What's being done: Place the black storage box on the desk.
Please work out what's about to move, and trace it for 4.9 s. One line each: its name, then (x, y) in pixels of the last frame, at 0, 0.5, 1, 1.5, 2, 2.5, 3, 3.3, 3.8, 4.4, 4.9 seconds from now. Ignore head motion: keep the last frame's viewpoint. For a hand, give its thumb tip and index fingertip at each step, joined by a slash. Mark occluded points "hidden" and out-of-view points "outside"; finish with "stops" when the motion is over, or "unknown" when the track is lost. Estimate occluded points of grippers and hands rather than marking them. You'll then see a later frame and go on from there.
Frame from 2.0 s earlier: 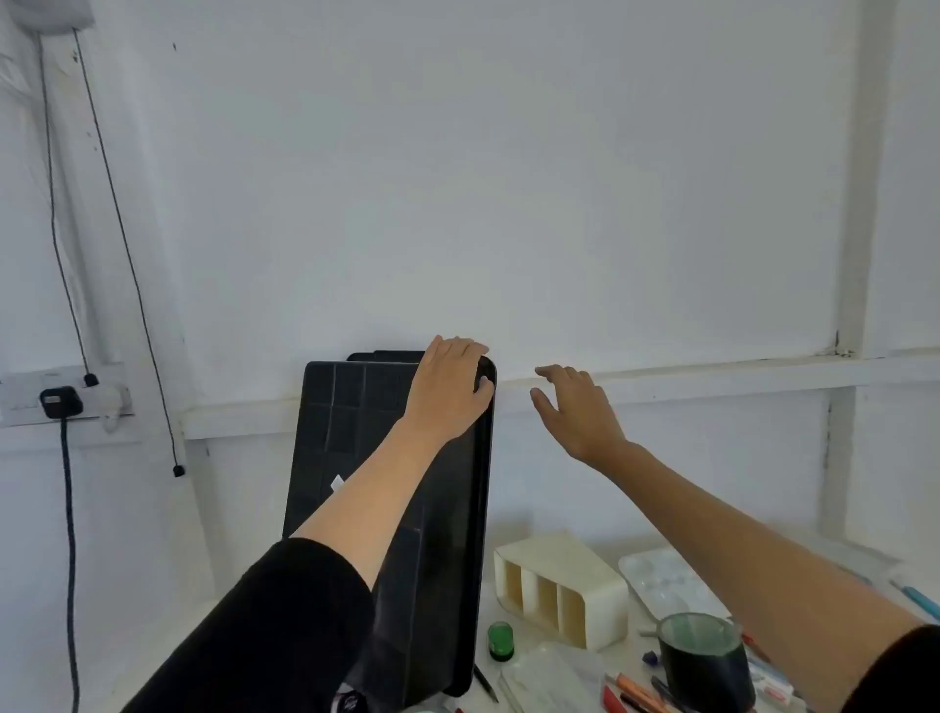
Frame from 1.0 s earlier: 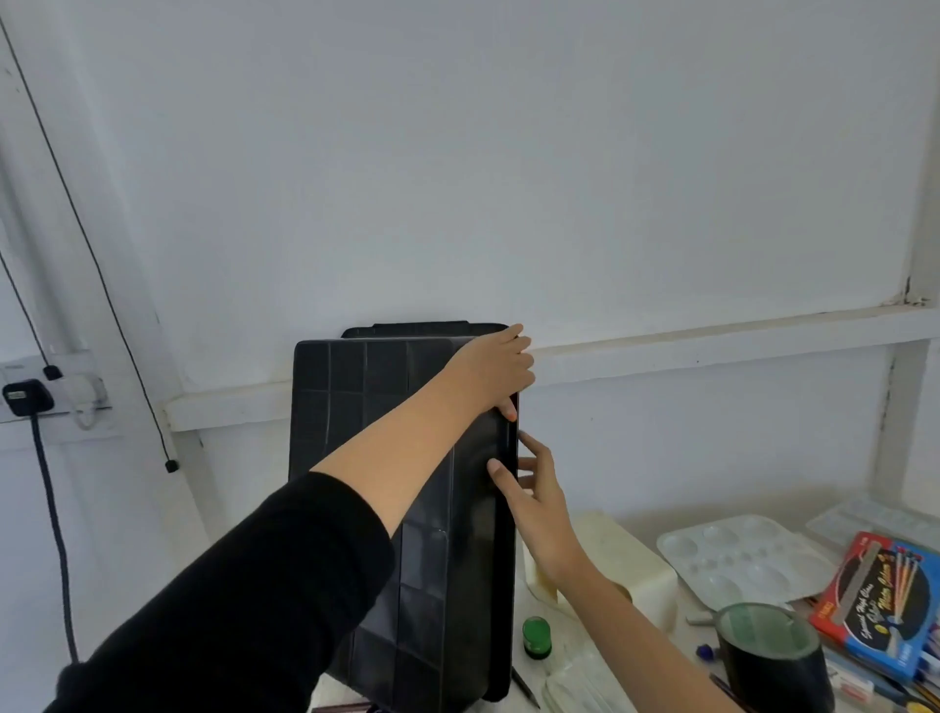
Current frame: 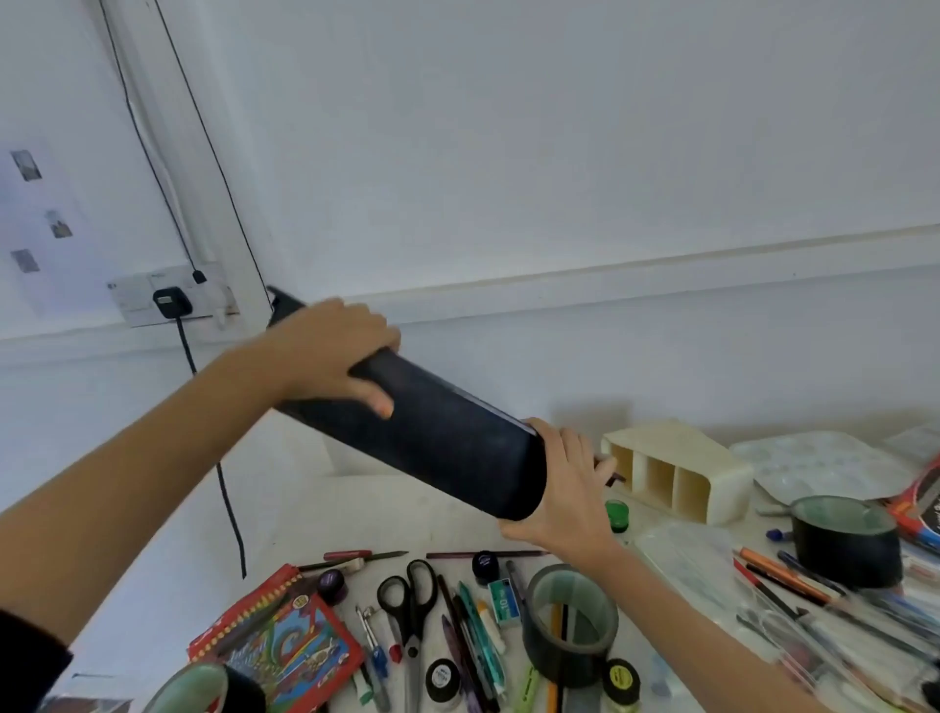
black storage box: (426, 423) (431, 435) (426, 440) (424, 461) (417, 477) (411, 469) (410, 467) (410, 466) (417, 470) stops
black tape roll: (206, 691) (206, 691) (206, 691) (206, 691) (206, 691) (206, 691) (206, 691) (206, 691) (206, 691) (214, 684) (363, 624)
left hand: (402, 403)/(390, 361) (356, 484)/(363, 468) (351, 515)/(365, 492) (353, 525)/(366, 503) (367, 527)/(362, 515) (356, 504)/(362, 502) (363, 503)/(351, 512) (362, 505)/(349, 513) (285, 570)/(284, 546) (267, 694)/(197, 639) (417, 639)/(360, 559)
right hand: (501, 522)/(520, 430) (523, 485)/(508, 457) (514, 523)/(488, 503) (495, 528)/(470, 509) (471, 536)/(459, 519) (414, 501)/(449, 503) (404, 483)/(432, 438) (393, 489)/(422, 443) (362, 511)/(370, 481) (353, 659)/(340, 639) (450, 637)/(442, 607)

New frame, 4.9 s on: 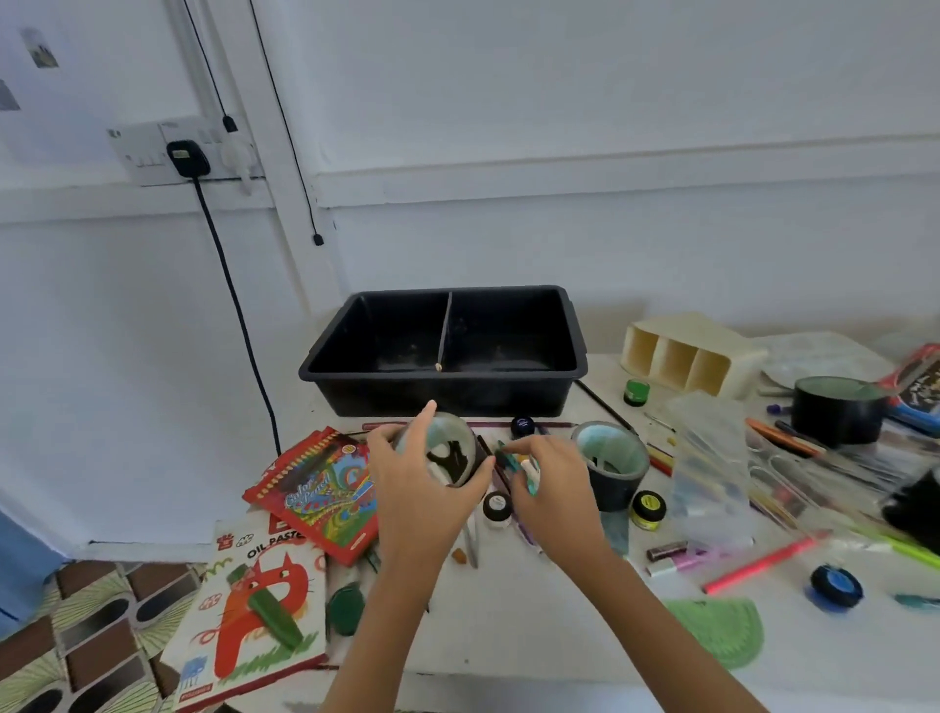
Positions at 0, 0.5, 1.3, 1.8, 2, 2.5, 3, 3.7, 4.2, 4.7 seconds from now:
black tape roll: (444, 448) (497, 456) (342, 318) (361, 320) (381, 325) (392, 332) (374, 319) (376, 321) (388, 324) (389, 327)
black tape roll: (608, 465) (592, 459) (415, 311) (403, 310) (412, 313) (421, 321) stops
left hand: (492, 460)/(435, 398) (550, 472)/(486, 406) (374, 341)/(332, 280) (376, 345)/(364, 292) (389, 350)/(386, 297) (397, 348)/(393, 302) (416, 344)/(417, 298) (422, 339)/(415, 303) (397, 314)/(390, 288) (403, 340)/(382, 306)
right hand: (511, 466)/(502, 444) (559, 460)/(634, 417) (393, 339)/(436, 279) (395, 336)/(407, 286) (407, 339)/(409, 292) (418, 345)/(422, 299) (441, 331)/(458, 297) (440, 322)/(461, 296) (430, 313)/(458, 308) (439, 341)/(455, 310)

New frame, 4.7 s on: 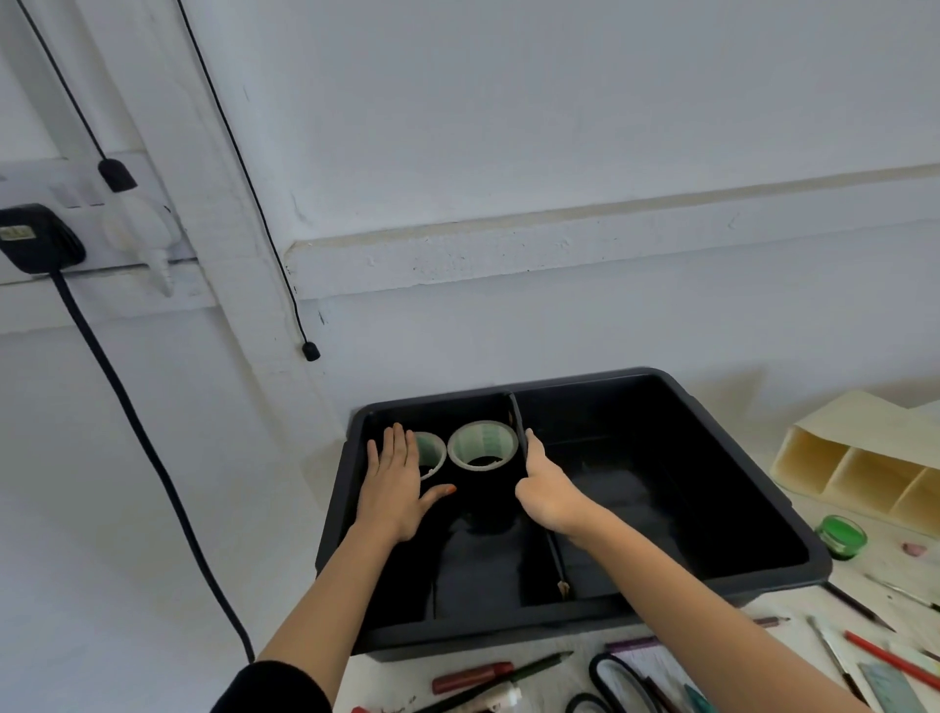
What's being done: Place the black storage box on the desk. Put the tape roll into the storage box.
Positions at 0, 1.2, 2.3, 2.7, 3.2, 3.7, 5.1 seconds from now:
black tape roll: hidden outside outside outside outside outside (399, 539)
black tape roll: hidden outside outside outside outside outside (493, 514)
left hand: (452, 477)/(407, 422) outside outside outside outside outside/(878, 392) (444, 594)/(392, 477)
right hand: (529, 491)/(531, 425) outside outside outside outside outside (485, 575)/(477, 458)

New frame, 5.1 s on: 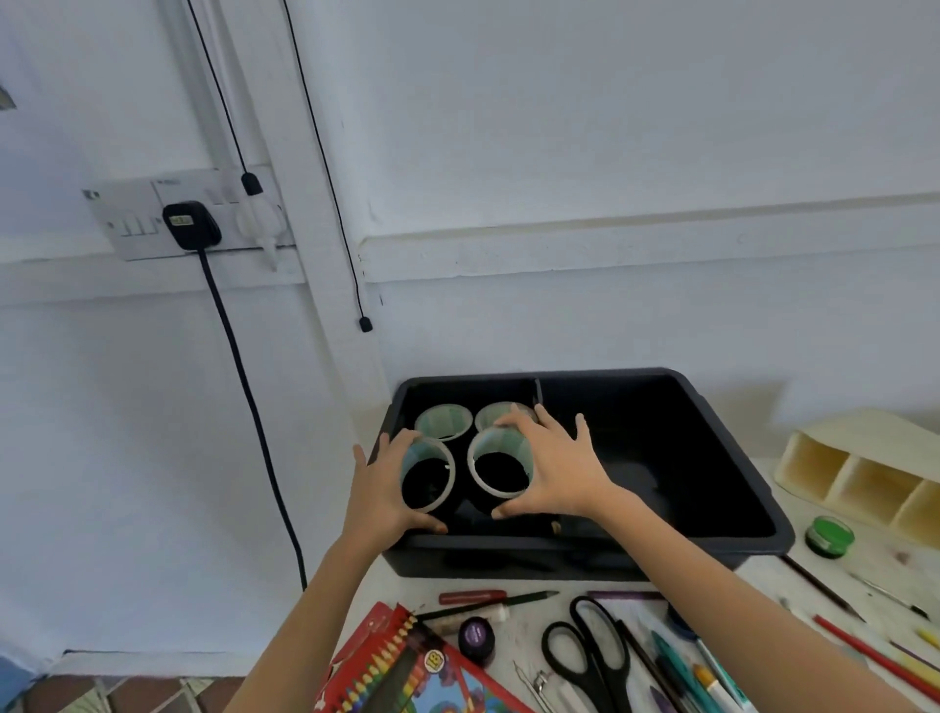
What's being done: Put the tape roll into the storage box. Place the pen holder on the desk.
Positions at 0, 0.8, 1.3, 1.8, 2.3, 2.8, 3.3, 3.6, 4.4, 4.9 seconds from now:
black tape roll: (425, 475) (445, 471) (447, 465) (439, 470) stops
cream pen holder: (867, 475) (867, 475) (867, 475) (867, 475) (867, 475) (866, 470) (876, 470) (864, 427) (803, 429) (741, 430)
left hand: (456, 525)/(425, 430) (462, 505)/(441, 430) (461, 463)/(441, 431) (595, 421)/(594, 404) (904, 461)/(918, 458) (879, 440)/(874, 444) (913, 414)/(938, 419) outside (888, 488)/(860, 424) (819, 494)/(795, 432)
right hand: (490, 513)/(495, 423) (499, 514)/(502, 429) (500, 507)/(498, 439) (651, 457)/(625, 440) outside/(914, 456) outside/(929, 440) outside outside (895, 503)/(871, 445) (824, 489)/(796, 429)

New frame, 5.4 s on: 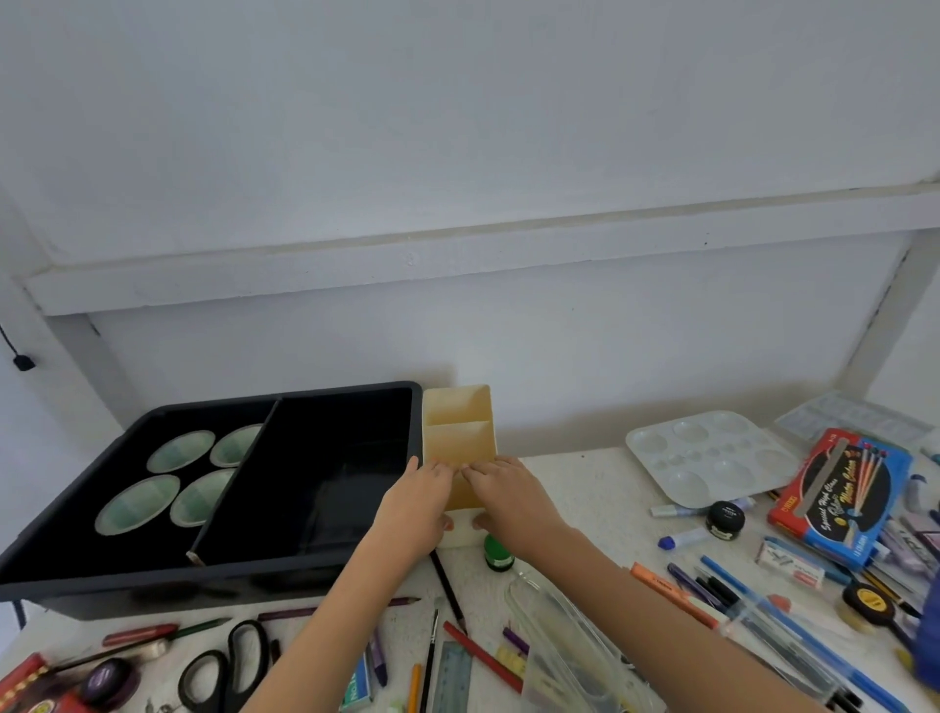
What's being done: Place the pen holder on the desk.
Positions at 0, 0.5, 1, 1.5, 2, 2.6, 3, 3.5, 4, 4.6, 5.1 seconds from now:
white pen holder: hidden hidden outside outside outside outside outside (867, 474) (577, 403) (534, 430) (533, 435)
left hand: (449, 508)/(458, 451) (469, 505)/(465, 456) (817, 559)/(830, 537) outside outside outside outside (832, 498)/(829, 417) (556, 444)/(540, 394) (509, 465)/(506, 445) (508, 477)/(500, 448)
right hand: (476, 511)/(463, 465) (510, 498)/(501, 431) (897, 605)/(871, 557) outside outside outside outside (897, 503)/(936, 495) (624, 436)/(634, 438) (564, 464)/(573, 459) (563, 466)/(577, 450)

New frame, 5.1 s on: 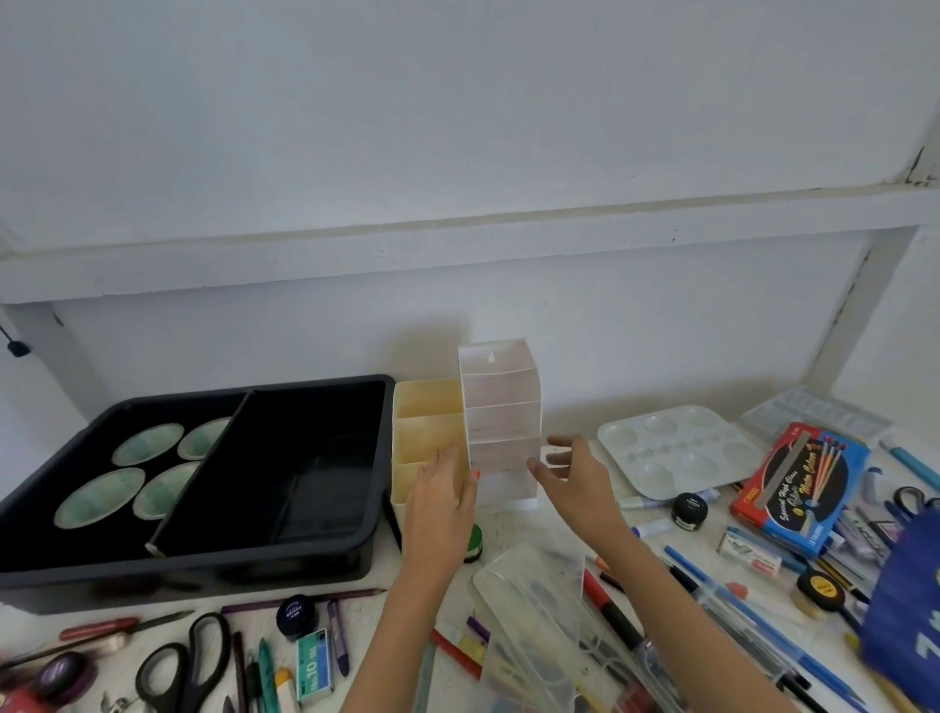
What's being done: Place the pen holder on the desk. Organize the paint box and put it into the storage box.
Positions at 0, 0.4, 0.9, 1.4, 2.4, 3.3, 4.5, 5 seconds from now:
long clear plastic paint box: hidden (499, 710) (499, 710) (499, 710) (501, 667) (515, 642) outside outside
clear plastic case: (540, 620) (540, 620) (561, 648) (631, 621) (753, 630) stops
left hand: (474, 468)/(468, 439) (488, 564)/(477, 533) (497, 577)/(476, 548) (563, 558)/(542, 527) outside/(476, 712) outside outside outside
right hand: (531, 457)/(545, 441) (568, 571)/(565, 540) outside/(629, 659) outside/(705, 605) (549, 579)/(540, 530) (586, 570)/(603, 504) outside outside

